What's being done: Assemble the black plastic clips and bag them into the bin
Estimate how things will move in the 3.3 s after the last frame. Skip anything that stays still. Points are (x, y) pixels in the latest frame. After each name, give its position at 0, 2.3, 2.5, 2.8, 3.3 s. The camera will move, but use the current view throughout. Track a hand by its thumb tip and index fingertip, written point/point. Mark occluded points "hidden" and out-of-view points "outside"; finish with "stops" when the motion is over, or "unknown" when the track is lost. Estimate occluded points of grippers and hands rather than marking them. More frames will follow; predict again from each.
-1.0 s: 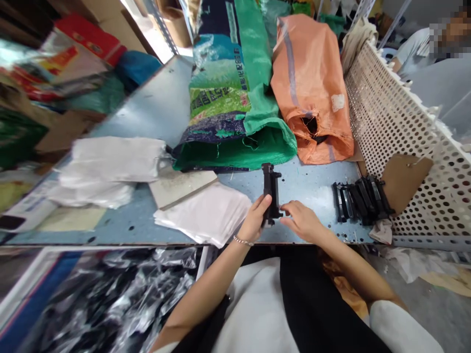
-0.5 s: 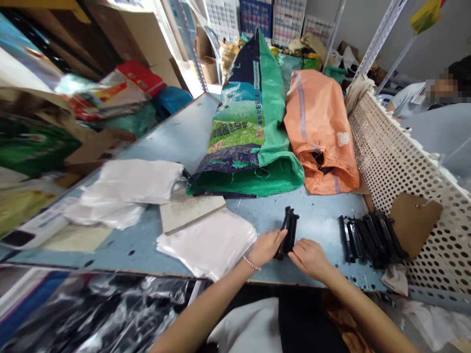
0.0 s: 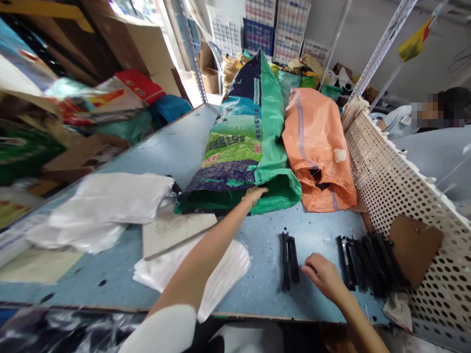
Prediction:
black plastic clip: hidden (274, 261) (274, 261) (274, 261) (286, 251)
right hand: (303, 266)/(305, 269) (301, 261)/(299, 252) (306, 253)/(302, 246) (295, 245)/(290, 238) (292, 246)/(290, 231)

